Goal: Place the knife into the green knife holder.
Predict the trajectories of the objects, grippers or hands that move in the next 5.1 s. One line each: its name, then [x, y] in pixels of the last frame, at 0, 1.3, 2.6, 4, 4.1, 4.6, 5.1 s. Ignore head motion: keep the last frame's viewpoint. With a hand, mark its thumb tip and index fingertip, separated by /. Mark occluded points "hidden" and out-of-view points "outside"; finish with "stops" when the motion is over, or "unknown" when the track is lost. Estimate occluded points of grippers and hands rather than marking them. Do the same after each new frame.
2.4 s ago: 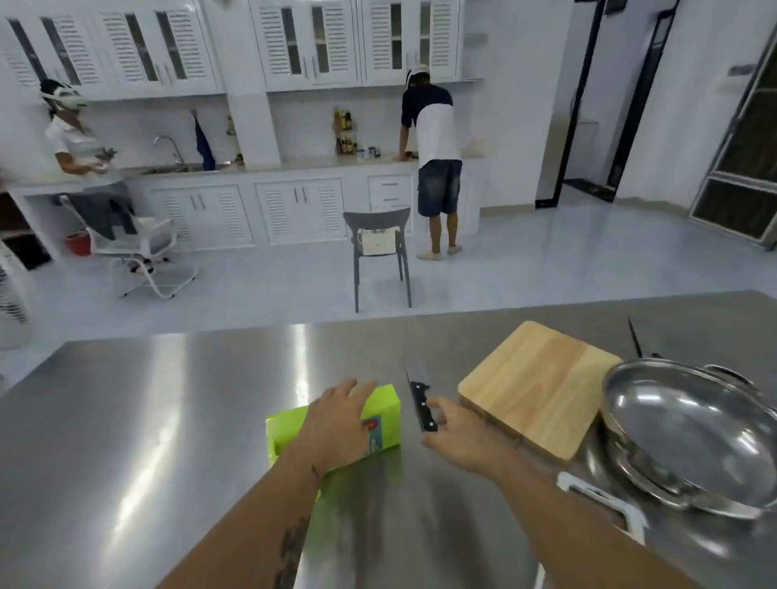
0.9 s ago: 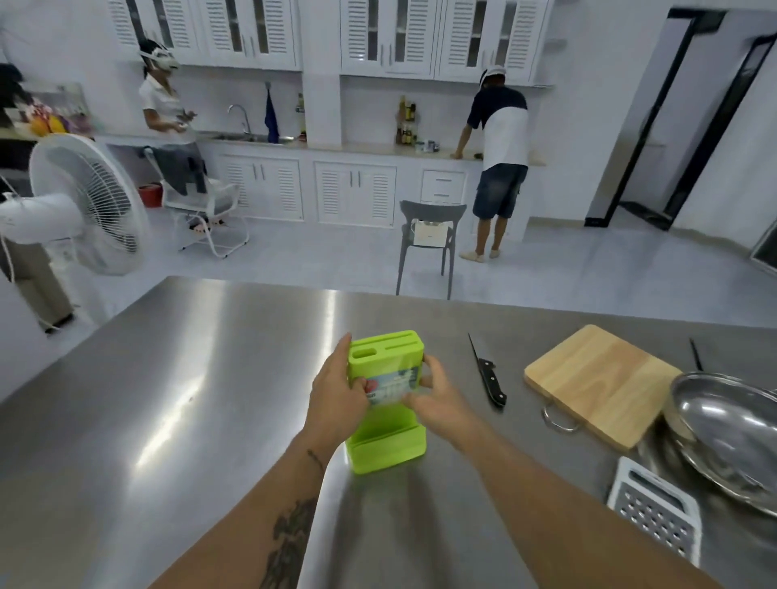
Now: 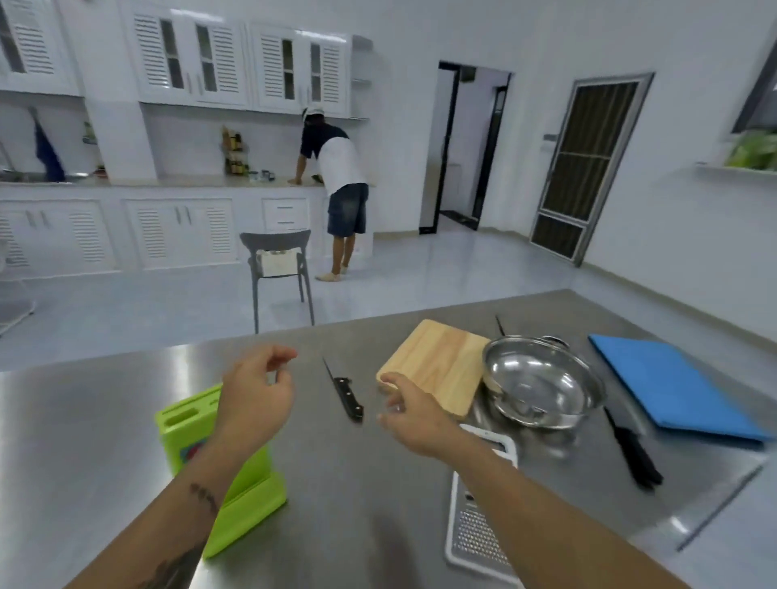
green knife holder: [225, 474] [225, 474] [225, 474] [225, 474] [225, 474] [227, 455] [219, 453]
black-handled cleaver knife: [619, 432] [639, 418] [436, 335] [269, 342] [263, 341] [187, 387] [165, 392]
left hand: [281, 372]/[295, 357] [608, 482]/[587, 456] [347, 383]/[348, 367] [204, 424]/[180, 382] [207, 423]/[182, 381] [208, 427]/[179, 390] [201, 432]/[191, 400]
right hand: [380, 415]/[382, 378] [633, 455]/[645, 443] [450, 375]/[441, 375] [315, 306]/[319, 304] [302, 309]/[306, 307] [196, 361]/[193, 347] [155, 362]/[166, 349]

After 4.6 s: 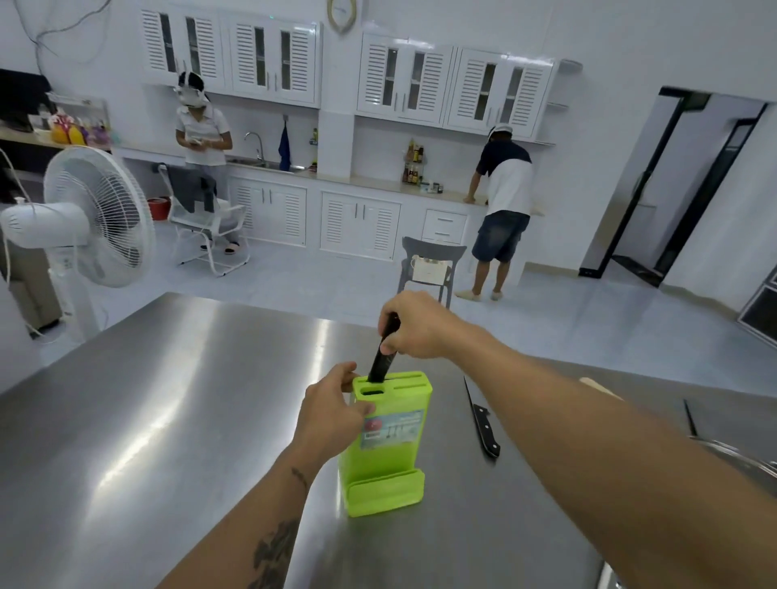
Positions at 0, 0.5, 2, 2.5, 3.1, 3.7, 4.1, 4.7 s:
green knife holder: [386, 443] [381, 439] [368, 435] stops
black-handled cleaver knife: [378, 372] [362, 370] stops
all-steel knife: [692, 424] [692, 424] [692, 424] [692, 424] [692, 424] [693, 426] [687, 423] [650, 364]
left hand: [372, 410]/[357, 367] [366, 411]/[366, 380] [502, 400]/[518, 397] [691, 419]/[707, 418] [625, 431]/[605, 423] [625, 427]/[602, 410] [624, 428]/[600, 410] [590, 414]/[590, 406]
right hand: [384, 350]/[384, 336] [355, 339]/[365, 331] [614, 433]/[617, 407] outside [738, 432]/[735, 432] [701, 443]/[702, 447] [706, 436]/[707, 435] [686, 389]/[680, 393]

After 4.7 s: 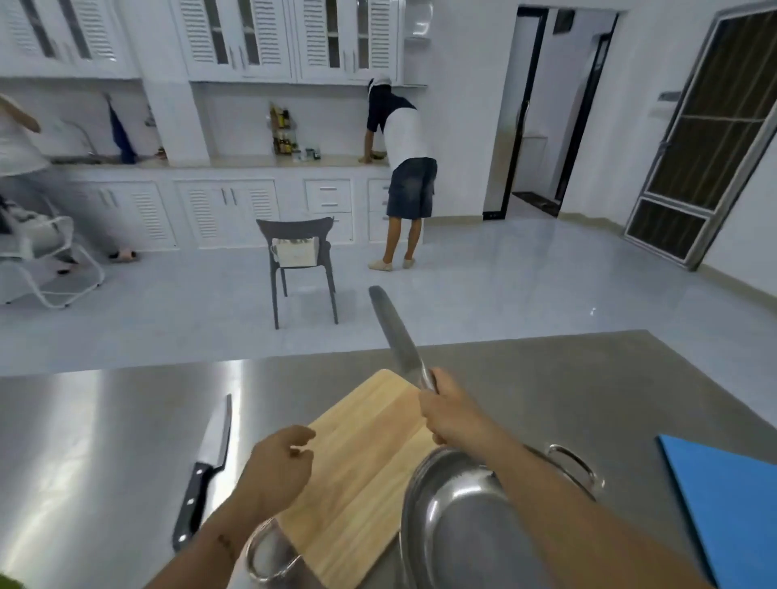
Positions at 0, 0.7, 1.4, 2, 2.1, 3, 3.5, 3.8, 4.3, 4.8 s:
green knife holder: [7, 583] [7, 583] [7, 583] [7, 583] [7, 583] outside outside stops
all-steel knife: [407, 352] outside outside outside outside outside outside stops
pointed knife with riveted black handle: [205, 468] [205, 468] [205, 468] [205, 468] [205, 468] [205, 468] [205, 468] [205, 468] [205, 468] [201, 486]
left hand: [305, 456]/[318, 438] outside outside outside outside outside outside outside outside outside
right hand: [421, 389]/[418, 394] [60, 564]/[27, 583] outside outside outside outside outside [85, 566]/[123, 513] [133, 570]/[171, 521] [160, 548]/[202, 498]

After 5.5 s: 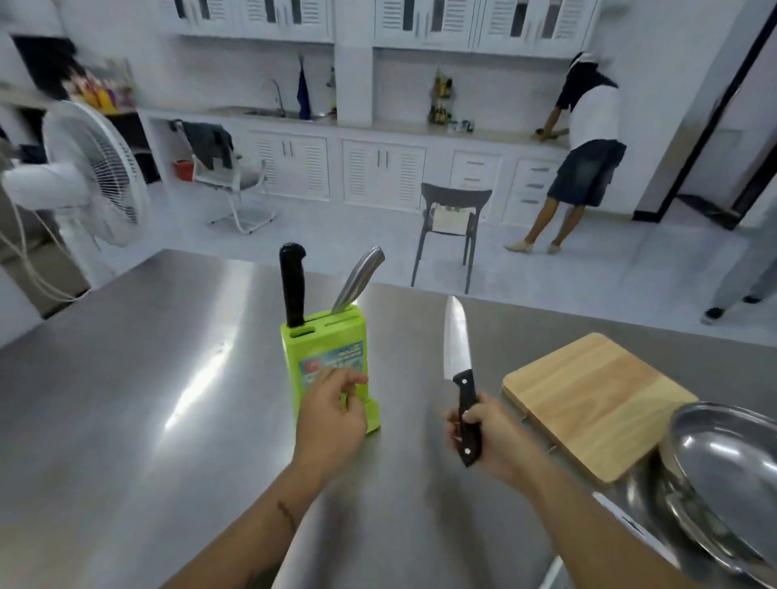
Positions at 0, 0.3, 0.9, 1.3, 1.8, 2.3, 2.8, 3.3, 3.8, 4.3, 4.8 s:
pointed knife with riveted black handle: [461, 376] [462, 353] [421, 295] [409, 272] [347, 297] [337, 308] stops
left hand: [351, 396]/[366, 382] [279, 355]/[276, 328] [313, 359]/[285, 307] [312, 360]/[291, 308] [312, 362]/[297, 316] [313, 360]/[299, 318] [312, 358]/[299, 317] [312, 359]/[301, 326] [317, 359]/[301, 330] [315, 372]/[297, 348] [315, 376]/[286, 364]
right hand: [470, 428]/[458, 404] [489, 401]/[469, 381] [483, 281]/[454, 281] [452, 237]/[429, 241] [372, 261]/[353, 254] [381, 271]/[367, 235] [401, 346]/[405, 324] [368, 357]/[370, 330] [373, 374]/[364, 343] [360, 367]/[354, 332] [348, 357]/[337, 328]

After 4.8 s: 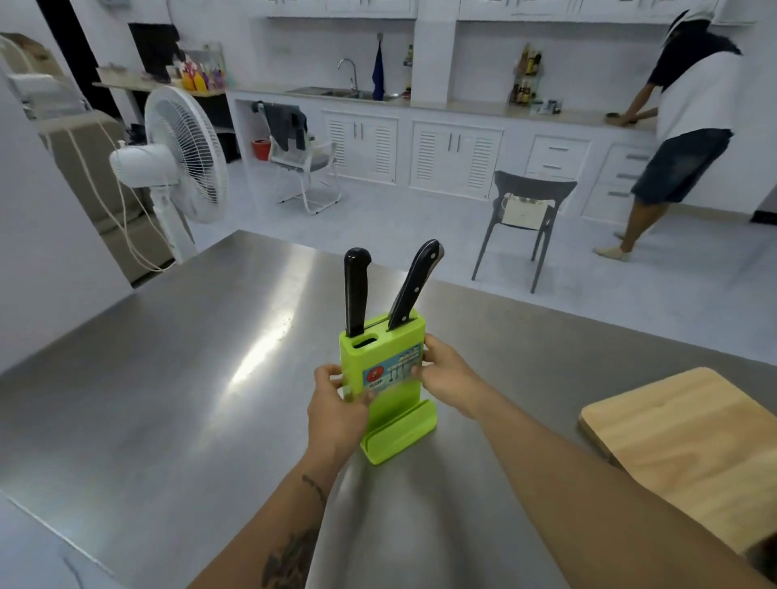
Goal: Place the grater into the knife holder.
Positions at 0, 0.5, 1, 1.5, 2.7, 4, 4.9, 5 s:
green knife holder: [387, 386] [385, 380] [385, 380] [385, 380] [385, 380] [385, 380] [380, 381] [370, 378]
white-framed flat metal grater: outside outside outside outside [388, 411] [377, 399] stops
left hand: [373, 388]/[345, 371] [498, 470]/[493, 468] outside outside [333, 413]/[331, 407] [331, 388]/[330, 375] [367, 367]/[356, 325] [355, 364]/[344, 320]
right hand: [410, 369]/[400, 336] [557, 468]/[562, 428] outside outside [454, 394]/[442, 380] [457, 389]/[463, 365] [390, 353]/[390, 314] [379, 350]/[379, 310]

